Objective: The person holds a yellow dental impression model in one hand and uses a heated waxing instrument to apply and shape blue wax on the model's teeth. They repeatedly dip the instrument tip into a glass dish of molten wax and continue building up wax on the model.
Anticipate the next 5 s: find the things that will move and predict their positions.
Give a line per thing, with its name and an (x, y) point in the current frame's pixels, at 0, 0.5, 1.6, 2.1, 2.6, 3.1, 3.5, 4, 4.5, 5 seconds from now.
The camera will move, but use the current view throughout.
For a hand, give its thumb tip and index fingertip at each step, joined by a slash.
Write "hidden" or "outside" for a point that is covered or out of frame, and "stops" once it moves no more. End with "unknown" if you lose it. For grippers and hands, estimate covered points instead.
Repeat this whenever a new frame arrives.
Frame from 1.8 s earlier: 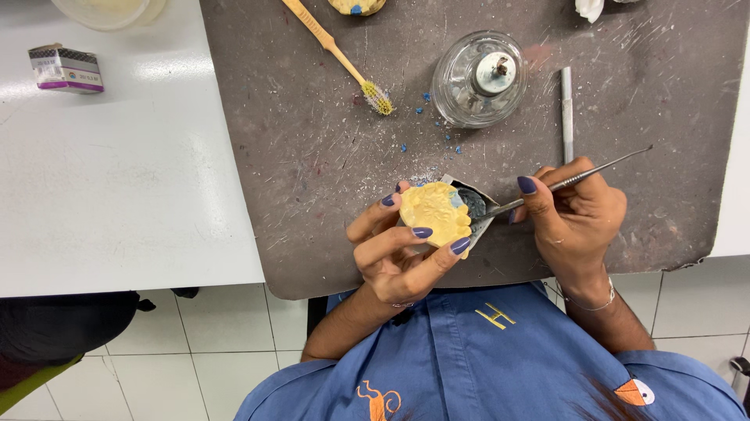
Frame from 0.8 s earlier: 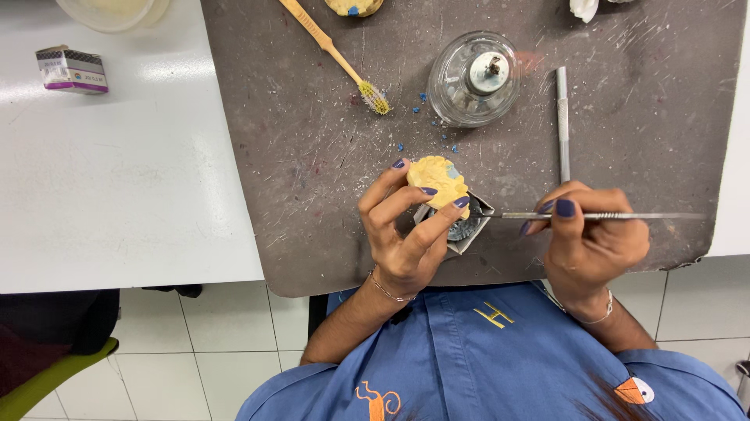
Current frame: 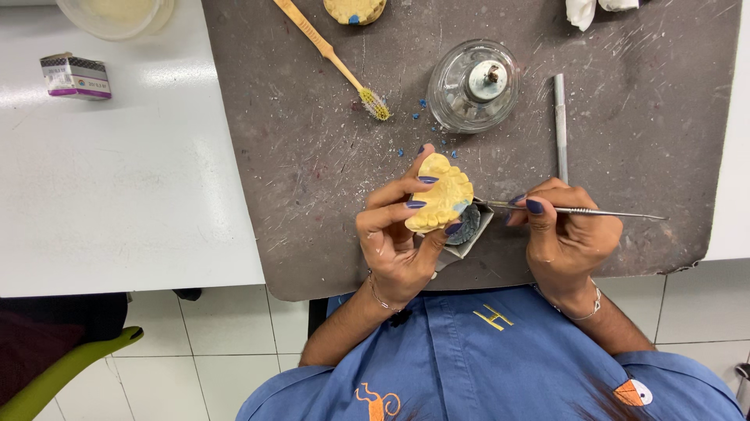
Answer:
yellow dental model with pale blue wax: (442, 195) (446, 187) (437, 207) (447, 212) (449, 219) (448, 219) (448, 219) (453, 216) (459, 223) (460, 223)
double-ended metal waxing instrument: (567, 210) (567, 185) (628, 138) (639, 172) (630, 262) (624, 272) (624, 271) (644, 244) (643, 211) (637, 218)
left hand: (456, 228)/(415, 207) (457, 215)/(420, 196) (427, 233)/(419, 190) (472, 242)/(424, 175) (479, 241)/(426, 188) (480, 240)/(426, 191) (481, 242)/(425, 191) (483, 241)/(422, 176) (480, 248)/(432, 175) (477, 247)/(434, 178)
right hand: (532, 198)/(529, 203) (545, 177)/(534, 184) (618, 138)/(617, 120) (646, 177)/(662, 144) (614, 249)/(672, 237) (601, 258)/(664, 245) (602, 254)/(660, 245) (655, 247)/(655, 232) (653, 212)/(647, 198) (638, 218)/(639, 202)

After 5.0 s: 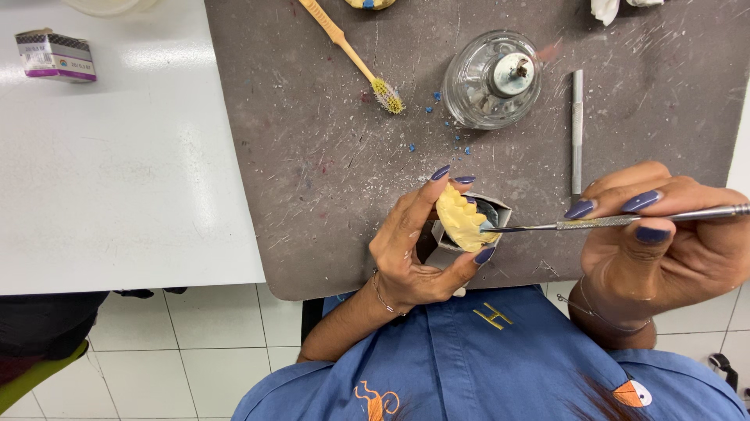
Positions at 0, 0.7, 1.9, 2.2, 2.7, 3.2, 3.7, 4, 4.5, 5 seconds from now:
yellow dental model with pale blue wax: (464, 221) (465, 221) (446, 217) (443, 203) (417, 204) (414, 197) (362, 206) (340, 211) (358, 216) (396, 221)
double-ended metal waxing instrument: (645, 219) (693, 208) (625, 145) (623, 153) (629, 182) (569, 239) (475, 242) (459, 229) (466, 231) (495, 215)
open small cardboard box: (472, 240) (472, 240) (472, 240) (472, 240) (472, 240) (472, 240) (472, 240) (463, 242) (451, 247) (451, 248)
round hollowed blue-grey wax block: (484, 215) (484, 215) (484, 215) (484, 215) (484, 215) (484, 215) (484, 215) (471, 226) (456, 234) (459, 235)
left hand: (480, 245)/(440, 174) (484, 244)/(438, 181) (470, 246)/(415, 184) (463, 232)/(412, 172) (440, 238)/(381, 176) (438, 231)/(379, 163) (388, 234)/(313, 181) (367, 234)/(287, 191) (390, 243)/(311, 194) (422, 246)/(360, 194)
right hand: (647, 219)/(646, 202) (710, 214)/(675, 202) (613, 139)/(616, 123) (595, 139)/(598, 122) (618, 183)/(615, 161) (545, 235)/(533, 222) (494, 272)/(470, 247) (489, 263)/(448, 230) (460, 257)/(454, 237) (471, 239)/(484, 226)

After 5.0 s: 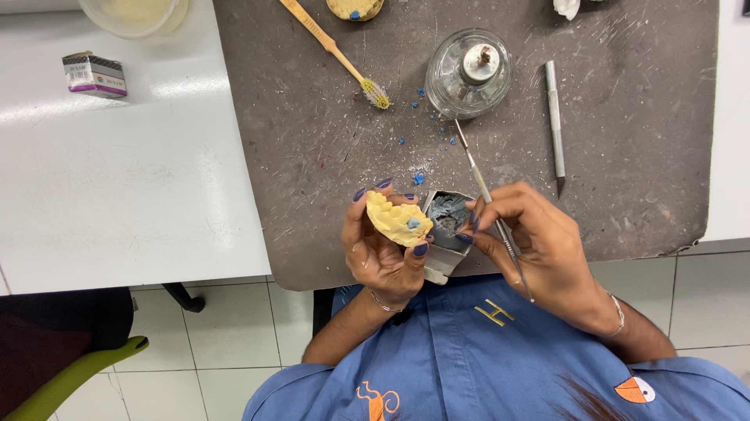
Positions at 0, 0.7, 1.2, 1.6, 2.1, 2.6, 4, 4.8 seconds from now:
yellow dental model with pale blue wax: (397, 220) (398, 224) (488, 269) (425, 224) (389, 191) (400, 192) (403, 203) (412, 198)
double-ended metal waxing instrument: (493, 210) (573, 194) (546, 186) (505, 184) (554, 136) (547, 146) (530, 230) (527, 231)
open small cardboard box: (444, 234) (443, 236) (443, 236) (375, 192) (334, 172) stops
round hollowed blue-grey wax block: (450, 220) (522, 171) (499, 177) (460, 184) stops
left hand: (423, 243)/(362, 196) (418, 252)/(363, 196) (490, 307)/(484, 228) (437, 257)/(409, 189) (405, 217)/(365, 158) (418, 213)/(372, 163) (420, 226)/(377, 172) (427, 221)/(389, 168)
right hand: (472, 236)/(482, 221) (535, 193)/(560, 197) (496, 208)/(535, 180) (458, 212)/(494, 181) (535, 133)/(539, 127) (519, 140)/(536, 132) (516, 226)/(515, 217) (516, 228)/(511, 221)

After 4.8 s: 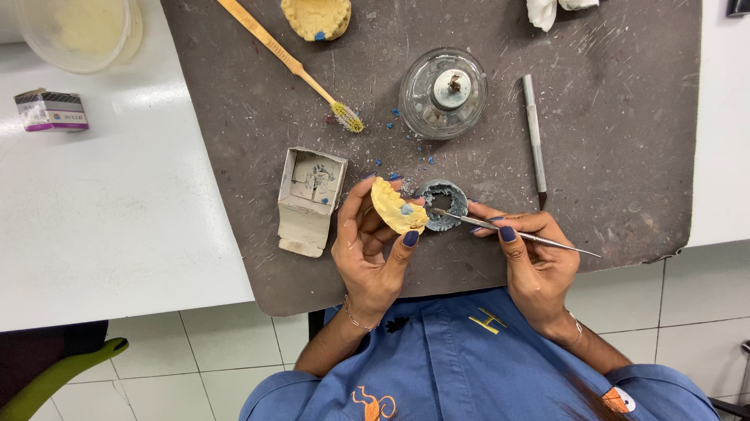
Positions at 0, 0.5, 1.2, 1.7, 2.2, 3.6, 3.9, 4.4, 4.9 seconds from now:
yellow dental model with pale blue wax: (397, 208) (396, 206) (398, 205) (397, 205) (399, 212) (416, 220) (441, 220) stops
double-ended metal waxing instrument: (516, 233) (520, 246) (516, 240) (513, 247) (594, 183) (608, 113) (612, 138) (604, 200) (601, 202)
left hand: (413, 231)/(372, 178) (410, 229)/(368, 176) (413, 228)/(373, 176) (411, 226)/(371, 176) (418, 236)/(372, 181) (441, 244)/(385, 194) (463, 245)/(405, 198) (467, 245)/(410, 207) (470, 245)/(414, 211)
right hand: (505, 230)/(499, 224) (508, 240)/(507, 237) (508, 241)/(506, 236) (505, 245)/(503, 241) (588, 184)/(593, 172) (601, 115)/(612, 109) (609, 142)/(620, 125) (594, 203)/(597, 184) (583, 208)/(593, 190)

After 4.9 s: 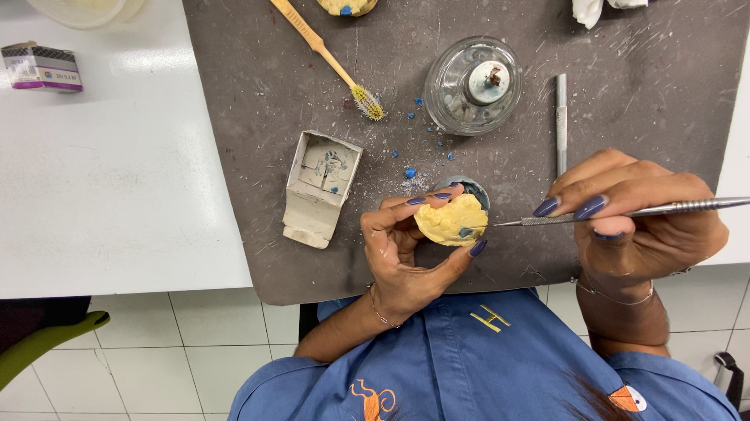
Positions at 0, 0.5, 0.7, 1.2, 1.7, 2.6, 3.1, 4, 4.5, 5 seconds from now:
double-ended metal waxing instrument: (619, 214) (611, 215) (610, 219) (613, 219) (617, 220) (613, 222) (664, 253) (600, 276) (606, 276) (612, 276)
left hand: (474, 244)/(421, 206) (472, 245)/(417, 208) (471, 246)/(416, 208) (470, 245)/(414, 211) (471, 247)/(415, 211) (472, 246)/(415, 210) (468, 252)/(411, 213) stops
right hand: (600, 219)/(610, 200) (590, 224)/(607, 203) (585, 223)/(603, 205) (591, 223)/(611, 206) (592, 219)/(611, 209) (586, 225)/(598, 212) (701, 288)/(650, 244) (593, 307)/(589, 272) (599, 302)/(594, 267) (607, 302)/(601, 268)

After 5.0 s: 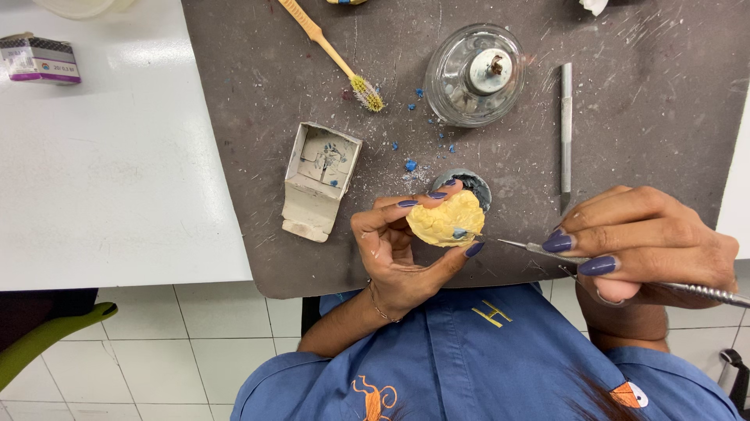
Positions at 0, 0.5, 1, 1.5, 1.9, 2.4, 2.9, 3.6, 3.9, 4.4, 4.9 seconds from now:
yellow dental model with pale blue wax: (446, 220) (447, 221) (448, 221) (447, 243) (459, 268) (459, 290) (429, 259) (484, 278) (486, 274) (405, 249) (395, 228)
double-ended metal waxing instrument: (616, 271) (613, 273) (611, 272) (708, 213) (635, 170) (643, 164) (634, 159) (612, 154) (610, 157) (606, 241) (571, 231)
left hand: (470, 248)/(410, 209) (470, 249)/(410, 210) (472, 248)/(412, 209) (464, 264)/(401, 248) (461, 293)/(410, 276) (431, 322)/(449, 229) (383, 242)/(478, 228) (448, 243)/(513, 269) (453, 237)/(514, 265) (355, 232)/(437, 209) (347, 233)/(412, 190)
right hand: (610, 298)/(605, 264) (603, 300)/(602, 264) (597, 298)/(604, 262) outside/(721, 228) (641, 190)/(650, 170) (643, 180)/(652, 161) (613, 157)/(629, 141) (589, 150)/(602, 138) (588, 156)/(601, 143) (597, 243)/(584, 234) (555, 228)/(546, 224)

